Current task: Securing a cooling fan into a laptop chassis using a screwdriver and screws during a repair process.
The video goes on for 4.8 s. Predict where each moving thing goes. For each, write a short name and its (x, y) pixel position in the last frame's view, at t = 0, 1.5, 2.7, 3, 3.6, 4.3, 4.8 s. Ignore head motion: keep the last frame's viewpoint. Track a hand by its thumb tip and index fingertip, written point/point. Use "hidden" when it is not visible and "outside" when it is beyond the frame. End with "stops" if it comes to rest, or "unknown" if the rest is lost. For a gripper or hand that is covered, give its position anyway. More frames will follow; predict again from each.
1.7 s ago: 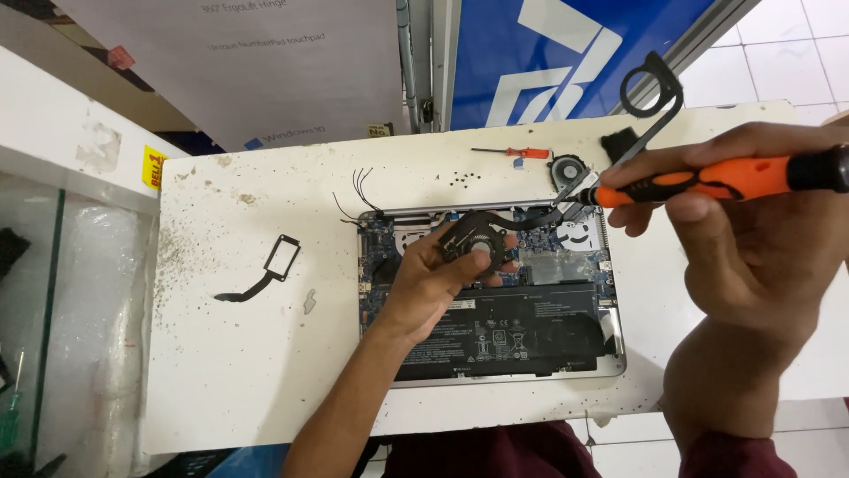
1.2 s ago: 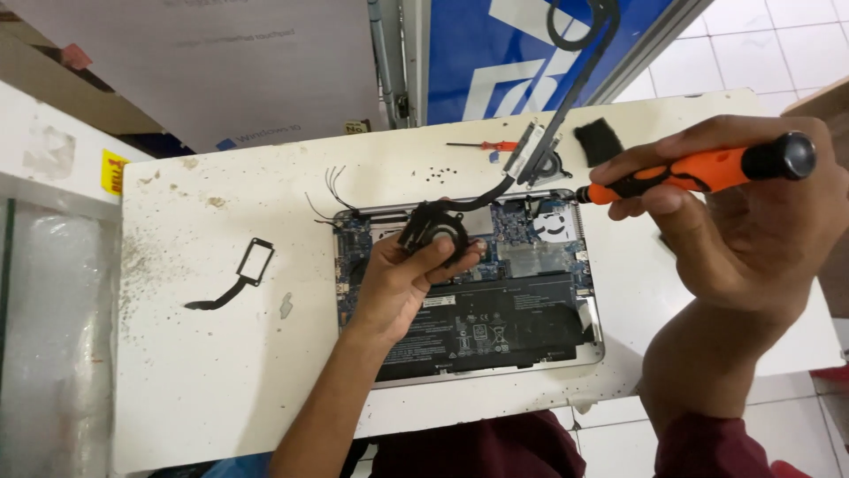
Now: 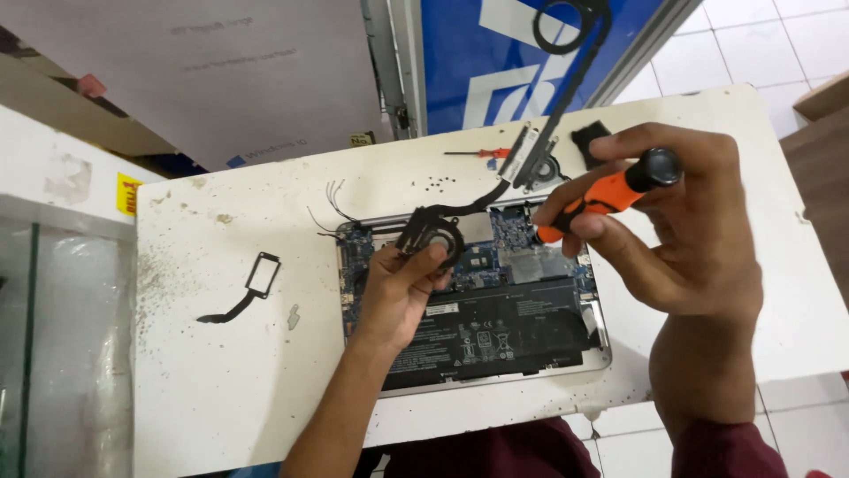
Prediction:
black cooling fan and heat pipe assembly: (527, 159) (526, 172) (520, 182) (516, 179) (521, 191) (525, 187) (542, 164)
orange and black screwdriver: (597, 199) (473, 228) (462, 244) (451, 259) (472, 259) (463, 262) (462, 263)
right hand: (581, 225)/(602, 149) (465, 235)/(498, 209) (456, 258)/(477, 224) (446, 276)/(458, 255) (469, 285)/(495, 253) (461, 287)/(483, 260) (465, 302)/(478, 245)

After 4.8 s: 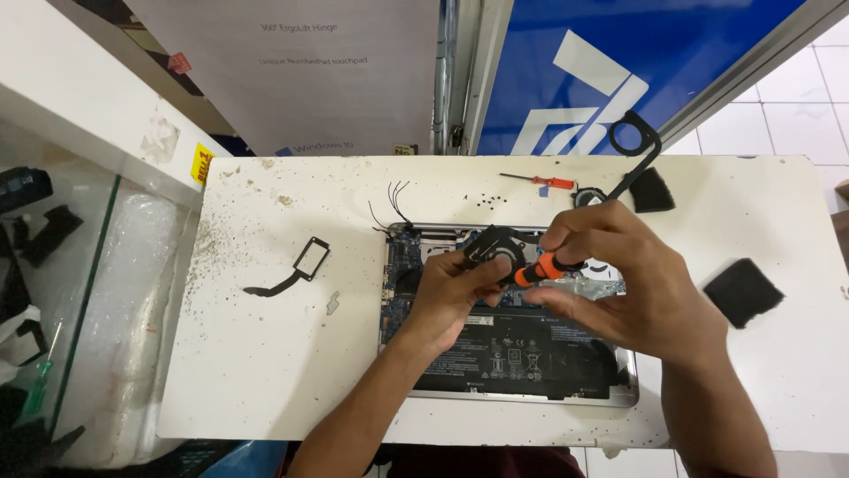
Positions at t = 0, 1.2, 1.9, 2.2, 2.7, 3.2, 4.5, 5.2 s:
black cooling fan and heat pipe assembly: (617, 193) (599, 217) (605, 216) (615, 216) (603, 217) (594, 215) (598, 204) (600, 205)
orange and black screwdriver: (544, 267) (539, 272) (531, 273) (534, 274) (529, 266) (534, 252) (548, 240) (539, 240)
right hand: (537, 304)/(568, 250) (543, 300)/(558, 266) (532, 293)/(543, 266) (524, 310)/(541, 266) (524, 306)/(548, 257) (532, 282)/(557, 240) (534, 268)/(582, 220) (524, 272)/(564, 228)

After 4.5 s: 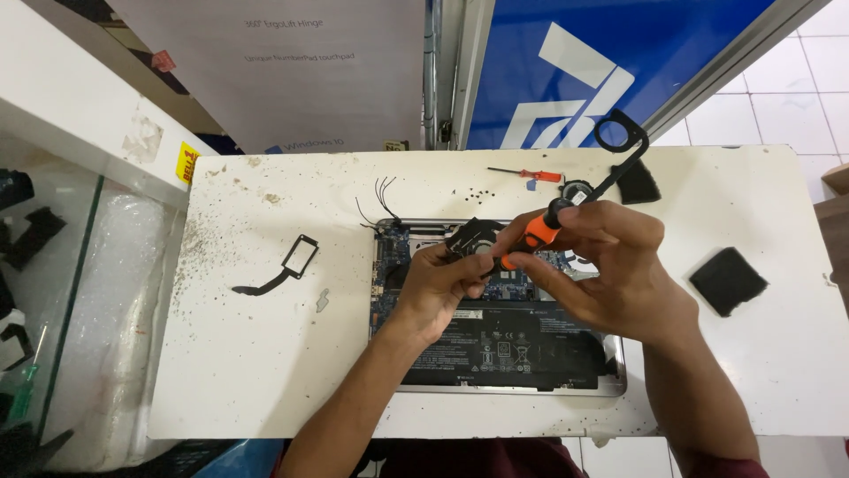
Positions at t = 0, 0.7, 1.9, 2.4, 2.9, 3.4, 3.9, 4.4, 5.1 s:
black cooling fan and heat pipe assembly: (586, 199) (588, 200) (590, 203) (614, 179) (620, 171) stops
orange and black screwdriver: (533, 236) (525, 237) (524, 240) (550, 219) (546, 216) stops
right hand: (521, 265)/(566, 216) (511, 269)/(548, 225) (512, 273)/(551, 228) (530, 247)/(587, 204) (529, 245)/(578, 200) stops

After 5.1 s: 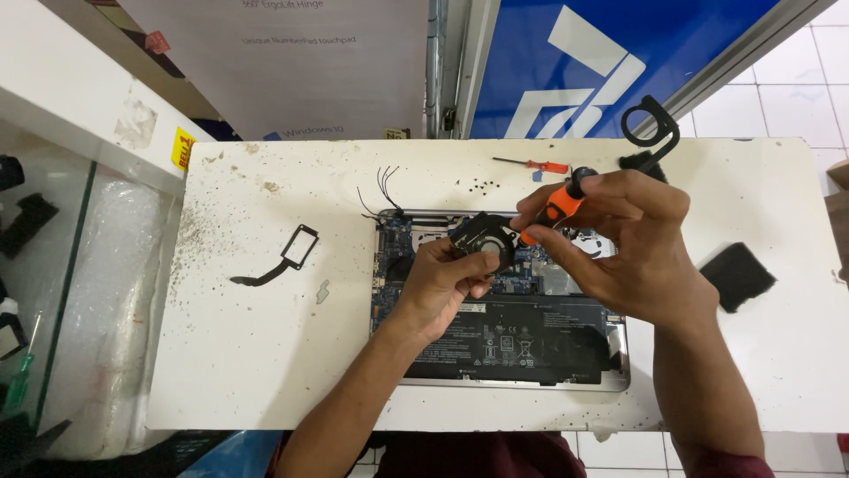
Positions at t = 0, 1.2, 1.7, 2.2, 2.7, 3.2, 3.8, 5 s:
black cooling fan and heat pipe assembly: (642, 163) (566, 266) (560, 266) (555, 262) (553, 262) (551, 262) (592, 250) (593, 247)
orange and black screwdriver: (557, 208) (579, 184) (571, 200) (566, 200) (565, 204) (566, 206) stops
left hand: (497, 260)/(486, 265) (501, 258)/(516, 250) (500, 255)/(515, 251) (500, 256)/(510, 244) (498, 254)/(510, 242) (498, 251)/(515, 249) stops
right hand: (537, 242)/(590, 192) (554, 204)/(640, 164) (543, 222)/(621, 184) (539, 227)/(616, 184) (535, 231)/(613, 189) (537, 235)/(615, 193) (538, 241)/(620, 199) (543, 233)/(631, 192)

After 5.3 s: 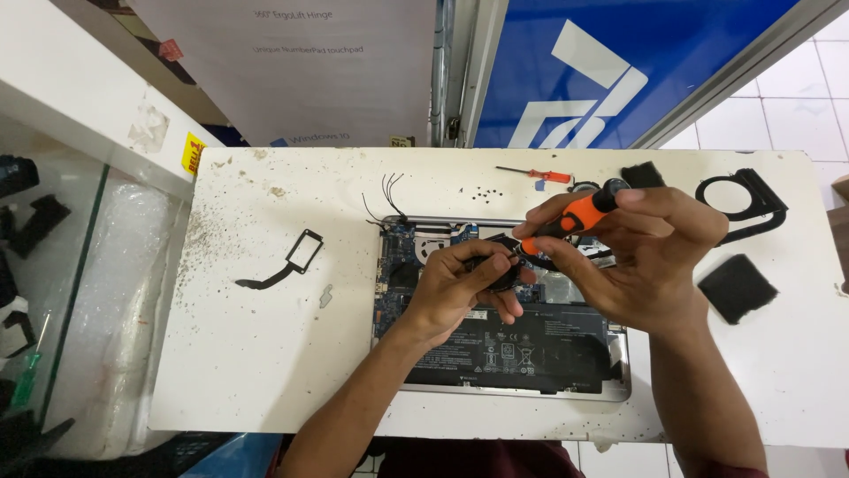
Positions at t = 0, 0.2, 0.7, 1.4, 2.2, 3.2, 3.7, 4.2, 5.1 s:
orange and black screwdriver: (570, 219) (570, 219) (568, 221) (576, 214) (557, 236) (556, 235) (555, 235) (555, 235) (577, 232)
left hand: (502, 265)/(515, 261) (503, 265)/(516, 261) (503, 267)/(515, 263) (507, 270)/(520, 256) (510, 284)/(522, 255) stops
right hand: (540, 244)/(627, 206) (543, 245)/(623, 210) (542, 248)/(625, 206) (548, 238)/(633, 193) (537, 257)/(607, 209) (539, 260)/(603, 211) (532, 259)/(600, 207) (534, 259)/(605, 210) (543, 251)/(643, 222)

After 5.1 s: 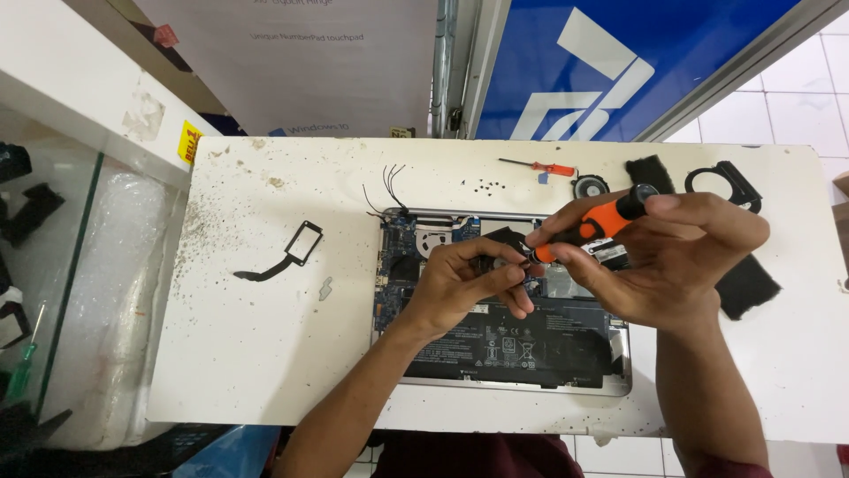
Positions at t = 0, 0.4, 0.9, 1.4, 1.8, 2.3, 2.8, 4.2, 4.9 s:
black cooling fan and heat pipe assembly: (609, 254) (607, 252) (611, 254) (612, 248) (600, 228) (592, 184) (572, 171) (579, 177) (576, 184)
orange and black screwdriver: (589, 227) (586, 227) (581, 240) (587, 234) (586, 215) (553, 269) (496, 281) (586, 233) (587, 242)
left hand: (516, 277)/(529, 265) (515, 276)/(524, 269) (514, 275)/(521, 266) (515, 279)/(526, 258) (511, 269)/(520, 236) (474, 241)/(484, 211) (463, 231)/(473, 202) (489, 260)/(492, 246) (500, 274)/(492, 258)
right hand: (552, 246)/(660, 217) (549, 252)/(650, 214) (628, 242)/(537, 243) (555, 270)/(645, 203) (549, 240)/(655, 202) (557, 291)/(529, 266) (551, 300)/(495, 270) (568, 249)/(678, 225) (549, 263)/(671, 234)

